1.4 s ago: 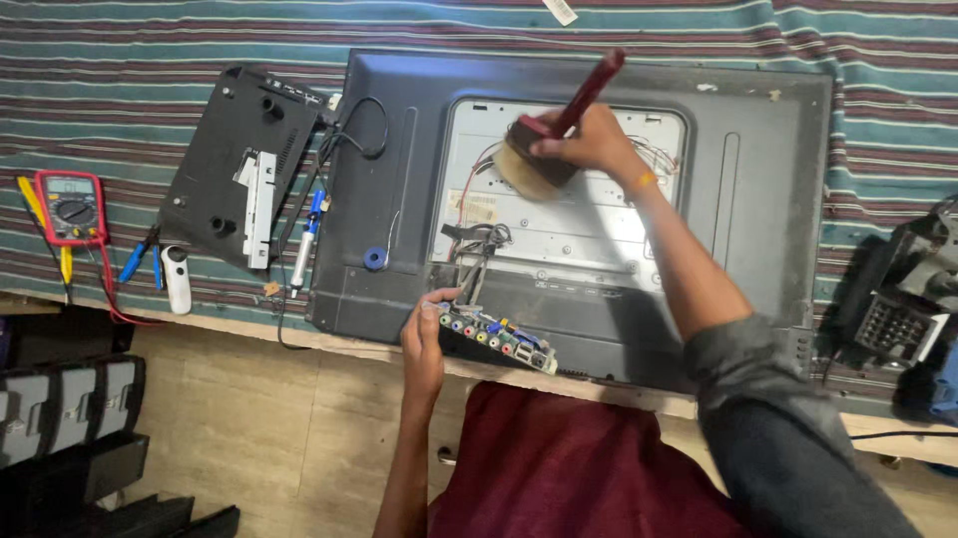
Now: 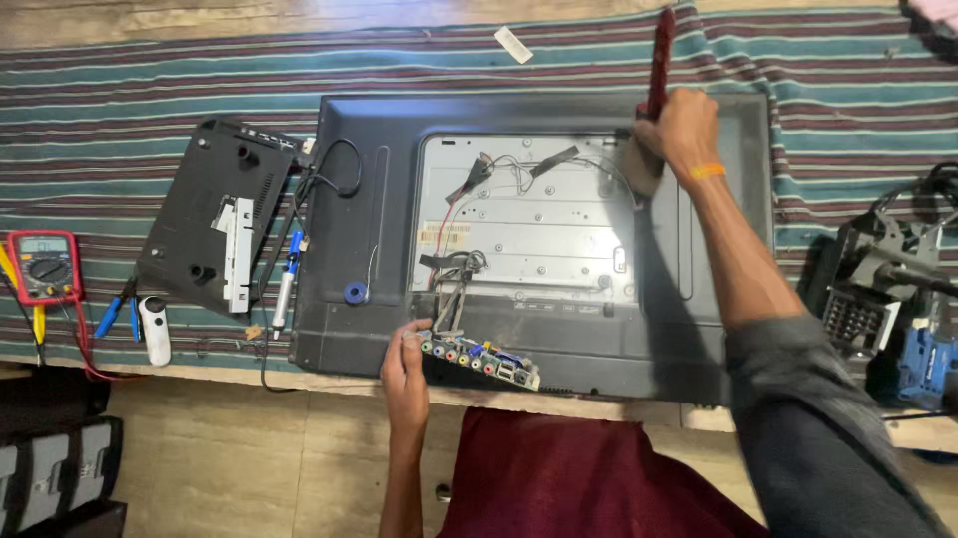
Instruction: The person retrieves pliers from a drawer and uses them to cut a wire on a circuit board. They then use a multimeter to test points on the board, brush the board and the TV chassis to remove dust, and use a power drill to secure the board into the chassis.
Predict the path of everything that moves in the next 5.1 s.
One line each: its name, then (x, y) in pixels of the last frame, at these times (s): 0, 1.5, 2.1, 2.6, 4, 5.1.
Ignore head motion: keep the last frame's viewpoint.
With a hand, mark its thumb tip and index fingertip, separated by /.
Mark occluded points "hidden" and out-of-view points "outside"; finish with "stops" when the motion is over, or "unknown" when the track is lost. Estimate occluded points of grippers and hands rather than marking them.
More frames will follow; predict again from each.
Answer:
red-handled paint brush: (648, 134) (720, 224) stops
green circuit board: (479, 359) (464, 371) (553, 309) (572, 232) (573, 196) (561, 215)
left hand: (409, 335)/(426, 323) (388, 378)/(392, 371) (477, 348)/(475, 340) (515, 271)/(505, 261) (577, 274)/(576, 257) (523, 211)/(507, 216)
right hand: (643, 114)/(651, 106) (527, 365)/(523, 349) (615, 281)/(600, 265) (628, 214)/(621, 201) (581, 158)/(578, 156) (577, 168)/(569, 172)

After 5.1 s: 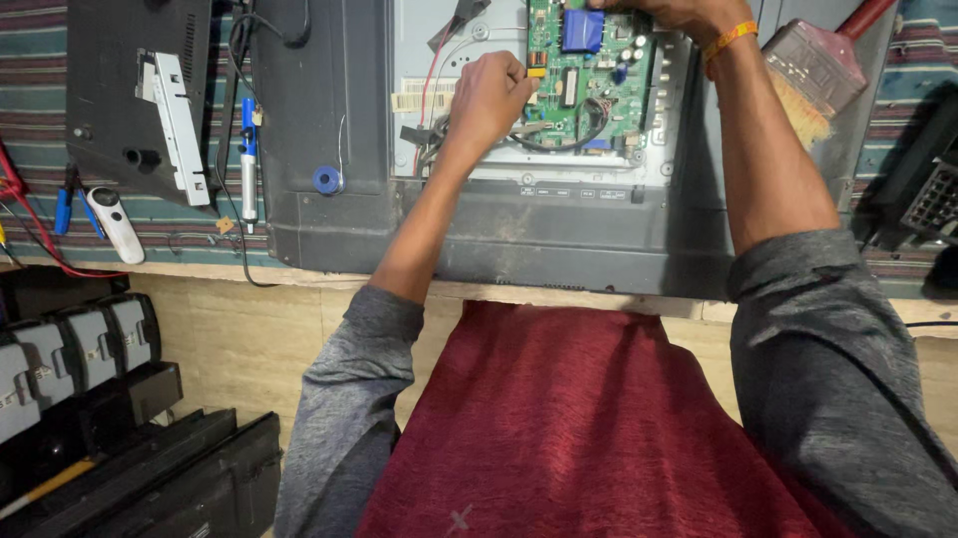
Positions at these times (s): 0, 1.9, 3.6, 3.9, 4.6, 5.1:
green circuit board: (590, 78) (629, 87) (622, 99) (624, 102) (612, 83) (631, 93)
left hand: (536, 78)/(515, 87) (615, 75)/(602, 68) (621, 82)/(604, 88) (623, 89)/(607, 89) (602, 115)/(588, 110) (610, 105)/(628, 79)

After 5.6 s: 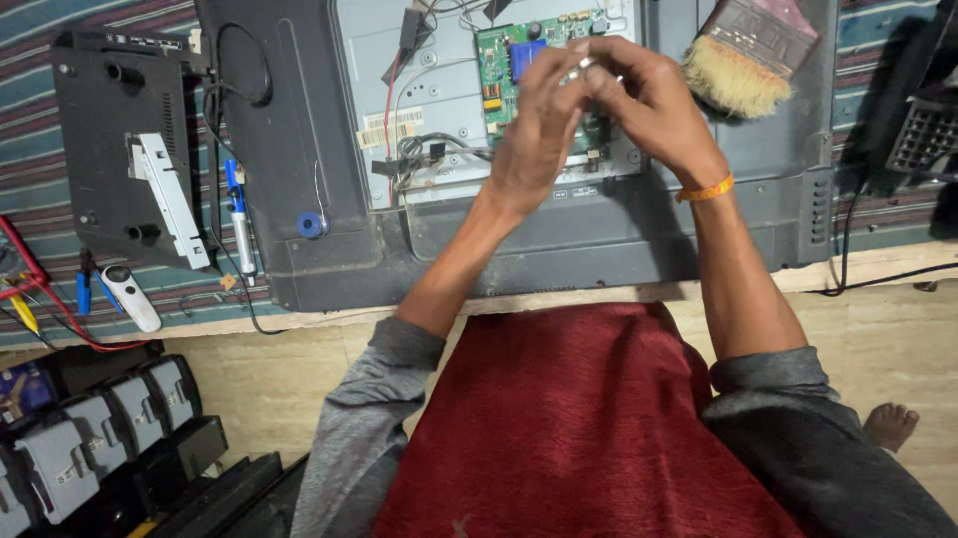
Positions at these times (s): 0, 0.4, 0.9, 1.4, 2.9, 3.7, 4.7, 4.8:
left hand: (591, 108)/(595, 73) (515, 136)/(476, 109) (502, 137)/(482, 118) (432, 138)/(420, 117) (311, 260)/(310, 255) (498, 254)/(495, 247) (695, 284)/(688, 272) (712, 284)/(701, 272)
right hand: (594, 79)/(580, 50) (631, 142)/(633, 124) (617, 142)/(624, 130) (616, 147)/(623, 138) (558, 238)/(558, 229) (565, 252)/(573, 242) outside/(948, 331) (911, 342)/(911, 334)

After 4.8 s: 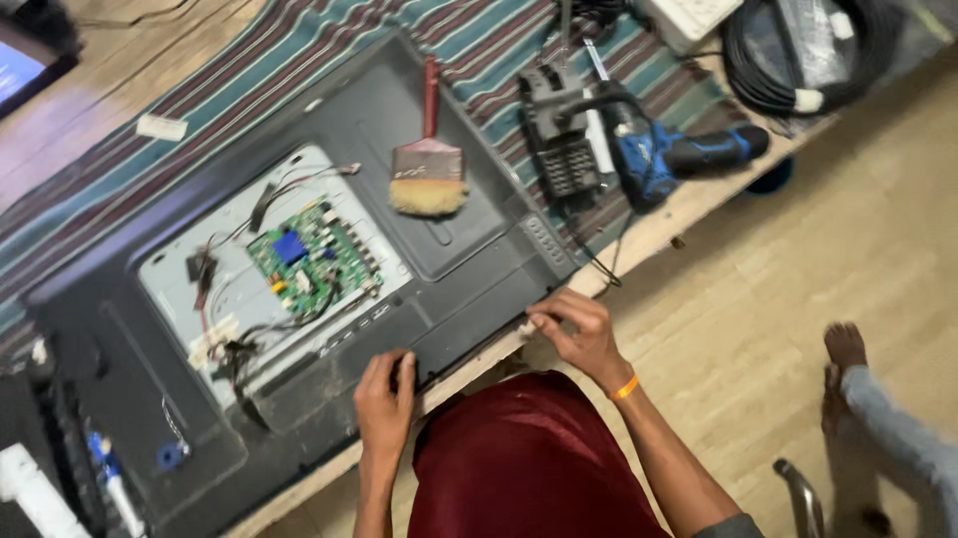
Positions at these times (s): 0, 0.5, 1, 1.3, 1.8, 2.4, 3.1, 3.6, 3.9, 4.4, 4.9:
perforated metal bracket: (33, 490) (33, 490) (33, 490) (33, 490) (51, 490) outside outside outside outside (94, 517) (94, 517)
black plastic cover: (33, 441) (33, 441) (33, 441) (33, 441) (33, 441) (33, 441) (65, 467) (75, 475) (36, 424) stops
small blue solder spool: (169, 456) (169, 456) (169, 456) (169, 456) (169, 456) (169, 456) (169, 456) (169, 456) (169, 456) (91, 503) (133, 483)
left hand: (409, 357)/(404, 352) (389, 397)/(382, 391) (316, 457)/(311, 455) (241, 492)/(241, 492) (139, 485)/(84, 509) outside outside outside outside (152, 483)/(172, 455) (175, 452)/(163, 457)
right hand: (534, 316)/(536, 310) (460, 318)/(461, 316) (374, 369)/(377, 366) (291, 429)/(294, 422) (222, 483)/(226, 475) (101, 460)/(111, 456) unknown

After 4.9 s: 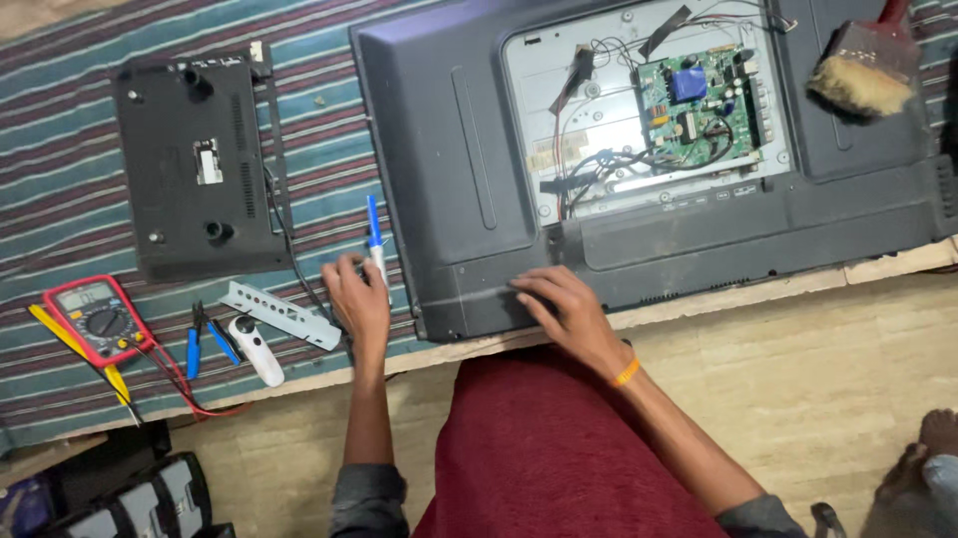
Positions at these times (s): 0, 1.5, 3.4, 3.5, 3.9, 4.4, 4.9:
small blue solder spool: (361, 272) (754, 217) stops
left hand: (373, 260)/(360, 259) (794, 258)/(787, 243) (839, 232)/(838, 217) (835, 233)/(834, 219) stops
right hand: (524, 299)/(517, 283) outside outside outside outside outside outside

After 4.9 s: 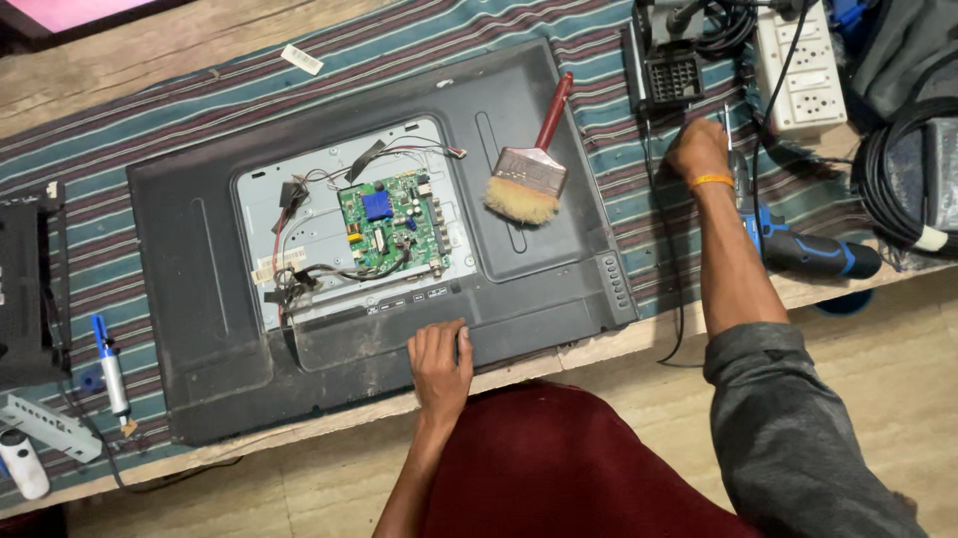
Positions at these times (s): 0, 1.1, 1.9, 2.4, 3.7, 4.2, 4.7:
blue and black cordless drill: (775, 239) (775, 239) (775, 239) (702, 235) (227, 321) (141, 325) (226, 268)
small screws: hidden (500, 301) (500, 308) (475, 314) (432, 333) (360, 303) (355, 295)
left hand: (465, 329)/(460, 320) (490, 285)/(514, 284) (495, 281)/(511, 284) (471, 297)/(480, 287) (434, 321)/(436, 309) (351, 295)/(360, 287) (345, 286)/(357, 277)
right hand: (666, 152)/(679, 142) (653, 134)/(657, 129) (721, 236)/(748, 179) (770, 284)/(763, 202) (618, 227)/(636, 172) (524, 318)/(535, 281) (512, 320)/(524, 287)

